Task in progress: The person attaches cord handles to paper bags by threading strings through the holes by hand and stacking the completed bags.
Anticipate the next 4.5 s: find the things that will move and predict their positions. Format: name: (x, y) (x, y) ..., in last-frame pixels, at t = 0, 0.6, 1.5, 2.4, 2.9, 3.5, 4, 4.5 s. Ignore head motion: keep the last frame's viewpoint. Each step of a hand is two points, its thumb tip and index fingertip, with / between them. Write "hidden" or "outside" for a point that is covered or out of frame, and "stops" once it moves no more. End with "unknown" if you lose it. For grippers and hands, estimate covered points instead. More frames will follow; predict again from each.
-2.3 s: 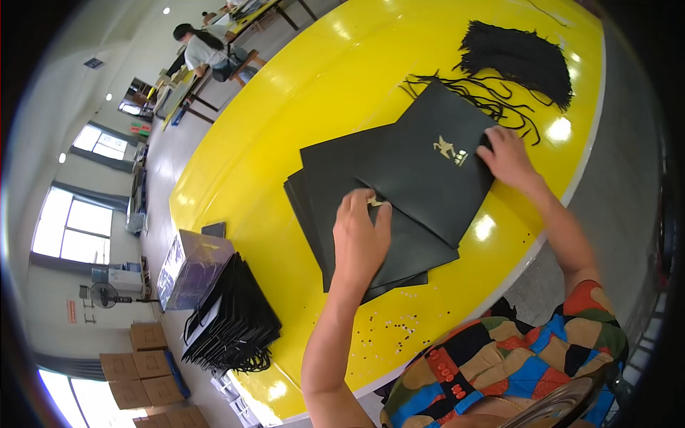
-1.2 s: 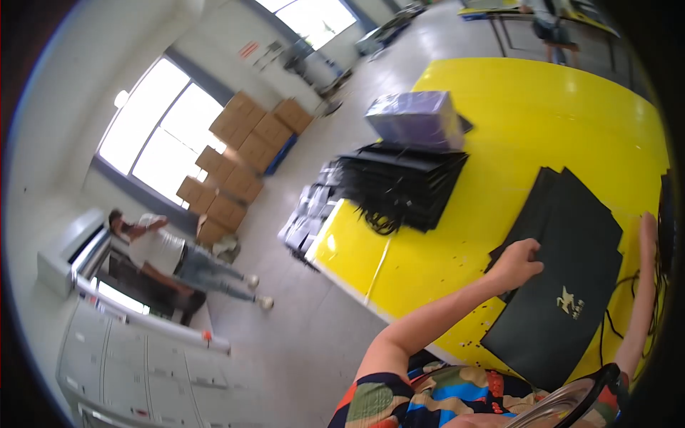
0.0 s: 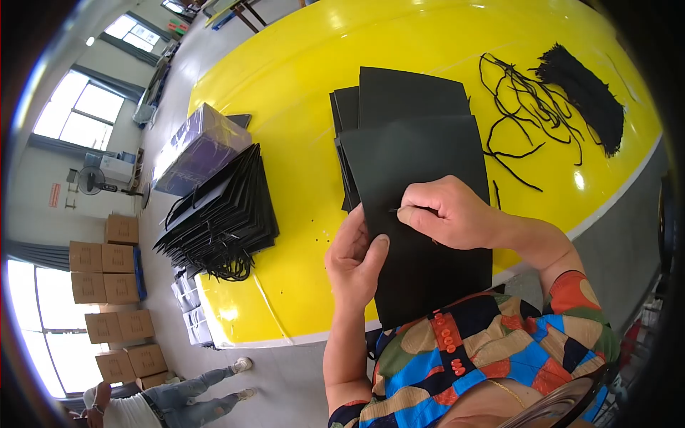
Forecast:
black paper bag with gold logo: (423, 214) (437, 210) stops
black cord: (398, 211) (404, 213) (456, 157) (442, 187) (450, 186) (446, 198) (444, 209) (438, 202)
left hand: (383, 238)/(367, 200) (399, 252)/(380, 210) (371, 233)/(386, 236) (402, 283)/(398, 250) (412, 289)/(413, 261) (420, 302)/(422, 279) (405, 288)/(410, 285) (384, 268)/(387, 265)
right hand: (407, 217)/(415, 218) (407, 218)/(430, 220) (546, 121)/(529, 118) (429, 271)/(439, 263) (434, 276)/(452, 274) (438, 292)/(448, 290) (439, 284)/(451, 280) (533, 194)/(528, 188)

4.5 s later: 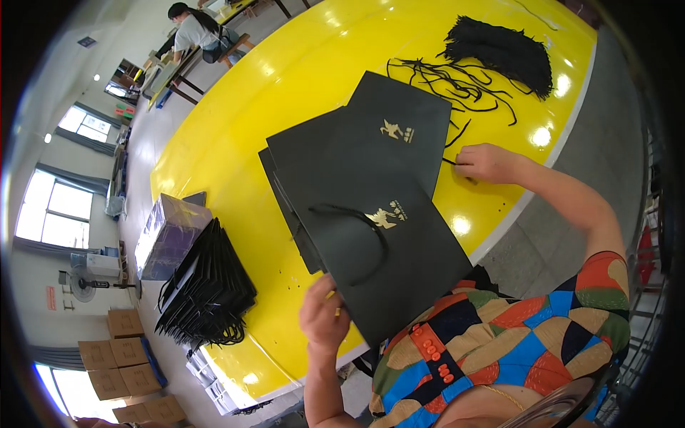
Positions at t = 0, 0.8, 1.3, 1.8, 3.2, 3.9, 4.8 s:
black paper bag with gold logo: (372, 235) (354, 237) (349, 245) (352, 249) (334, 268) stops
black cord: (369, 223) hidden hidden (348, 323) hidden hidden hidden
black cord: (455, 164) (322, 252) (303, 268) hidden (308, 257) (309, 260) (312, 274)
left hand: (341, 297)/(340, 294) (331, 264)/(311, 242) (337, 264)/(315, 245) (310, 260)/(321, 242) (356, 312)/(345, 296) (358, 314)/(348, 295) (358, 334)/(364, 320)
right hand: (472, 174)/(465, 171) (356, 246)/(350, 235) (340, 252)/(354, 247) (340, 253)/(348, 254) (372, 307)/(393, 298) (371, 302)/(388, 298) (377, 319)/(393, 312)

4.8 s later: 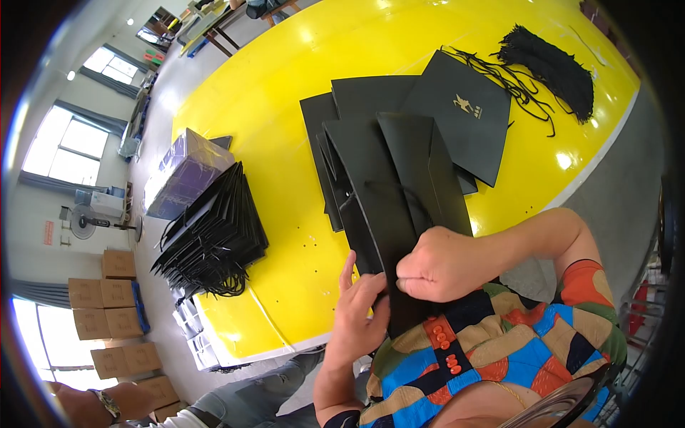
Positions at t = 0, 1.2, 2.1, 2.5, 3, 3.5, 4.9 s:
black paper bag with gold logo: (398, 209) (354, 254) (302, 304) stops
black paper bag with gold logo: (462, 110) (462, 110) (462, 110) (462, 110) (466, 114) (446, 161) (421, 199)
black cord: (407, 194) (329, 278) (318, 325) stops
black cord: hidden (506, 178) (492, 178) (483, 193) (490, 212) (503, 195) (494, 184)
left hand: (378, 301)/(389, 286) (330, 318)/(321, 311) (292, 358)/(298, 372) (375, 164)/(373, 164) (442, 89)/(422, 75) (403, 142)/(392, 130) (359, 191)/(379, 182)
right hand: (406, 286)/(421, 282) (516, 130)/(515, 126) (503, 189)/(499, 184) (495, 186)/(496, 187) (461, 152)/(465, 148) (455, 132)/(455, 134) (396, 199)/(375, 170)

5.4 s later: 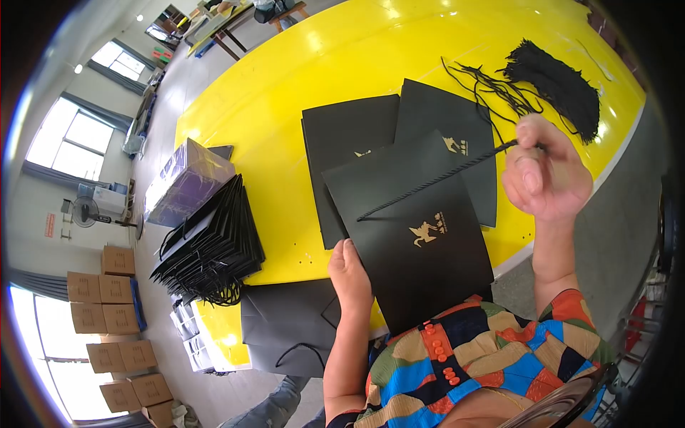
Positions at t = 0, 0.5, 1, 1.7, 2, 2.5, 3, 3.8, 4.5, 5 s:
black paper bag with gold logo: (415, 230) (406, 245) (413, 236) (415, 234) (412, 232) (421, 229) (412, 241) (400, 237) (400, 227) (397, 234)
black cord: (439, 180) (388, 207) (412, 201) (422, 201) (420, 205) (417, 230) (412, 255) hidden hidden hidden
black cord: hidden hidden hidden hidden hidden (517, 129) (504, 123) (461, 220) (388, 283) (380, 265)
left hand: (345, 241)/(360, 249) (389, 293)/(380, 267) (395, 293)/(388, 269) (403, 294)/(397, 276) (401, 300)/(394, 282) (392, 309)/(397, 304) (378, 320)/(391, 304) (359, 251)/(350, 229) (372, 269)/(352, 250) (340, 263)/(348, 238)
right hand: (542, 164)/(530, 148) (419, 233)/(415, 218) (420, 273)/(411, 260) (418, 288)/(421, 276) (415, 297)/(418, 284) (406, 314)/(404, 292) (514, 149)/(508, 144) (427, 219)/(428, 208) (382, 264)/(388, 256) (366, 268)/(369, 253)

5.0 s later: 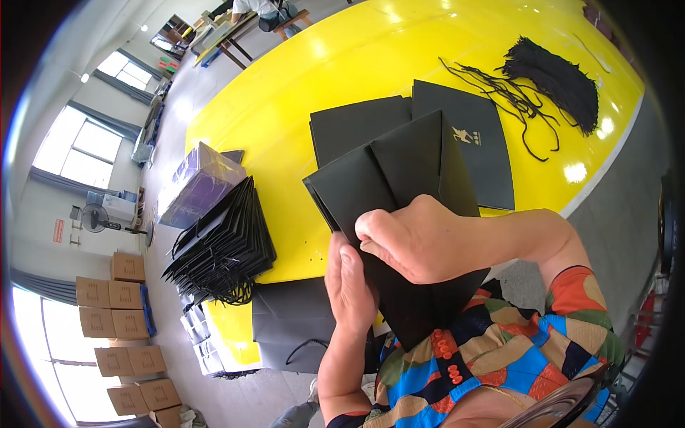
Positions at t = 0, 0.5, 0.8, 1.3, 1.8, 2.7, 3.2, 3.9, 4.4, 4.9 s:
black paper bag with gold logo: (401, 219) (421, 236) (422, 232) (427, 231) (441, 220) (420, 230) (418, 228) (406, 235) (394, 255) (341, 283)
black cord: hidden hidden hidden hidden (372, 239) (359, 247) (354, 243) hidden hidden hidden
black cord: (381, 224) (377, 204) (382, 214) (380, 191) (484, 170) (432, 190) (429, 193) (423, 208) (405, 230) (344, 280)
left hand: (349, 247)/(355, 225) (370, 233)/(384, 224) (368, 202)/(387, 192) (370, 218)/(380, 225) (435, 269)/(431, 258) (395, 301)/(383, 260) (396, 304)/(383, 265) (400, 326)/(388, 288) (380, 324)/(381, 315) (330, 348)/(327, 336)
right hand: (373, 250)/(375, 235) (410, 186)/(401, 194) (382, 201)/(383, 205) (405, 170)/(402, 174) (584, 190)/(583, 172) (417, 267)/(409, 255) (414, 277)/(432, 273) (410, 297)/(426, 292) (396, 318)/(405, 311) (440, 163)/(440, 160)

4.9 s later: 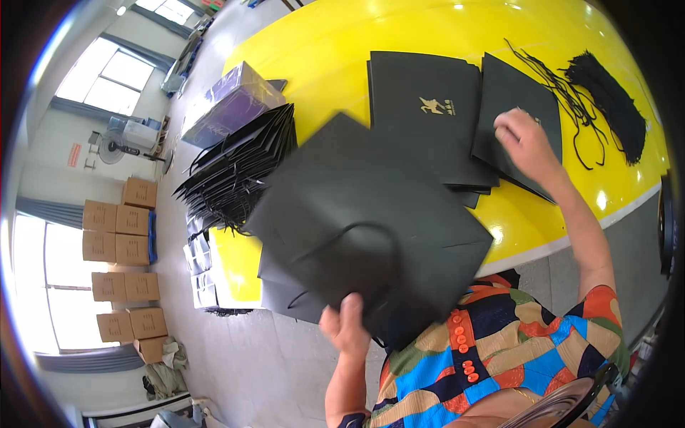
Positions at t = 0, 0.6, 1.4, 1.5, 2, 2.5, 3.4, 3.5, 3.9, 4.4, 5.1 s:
black paper bag with gold logo: (369, 230) (309, 257) stops
black paper bag with gold logo: (516, 123) (508, 147) (514, 151) (519, 153) (545, 166) (507, 179) (477, 177) (478, 176) (474, 186) (459, 190) (472, 183)
black cord: (375, 227) (307, 262) stops
black cord: hidden hidden (523, 71) (528, 80) (545, 57) (495, 119) (470, 150) (469, 151) (486, 134) (508, 112) (489, 142)
left hand: (348, 297)/(348, 283) (344, 260)/(345, 265) (480, 125)/(472, 127) (488, 131)/(484, 128) (523, 143)/(514, 110) (485, 177)/(463, 123) (458, 197)/(449, 140) (459, 198)/(452, 141) (437, 157)/(458, 152) (417, 196)/(433, 193) (445, 245)/(445, 202)
right hand: (502, 130)/(503, 127) (520, 132)/(521, 113) (502, 51)/(504, 48) (503, 57)/(504, 53) (549, 64)/(549, 71) (505, 131)/(516, 126) (475, 156)/(490, 158) (475, 156)/(494, 159) (446, 161)/(469, 159) (588, 180)/(568, 110) (483, 218)/(485, 210)

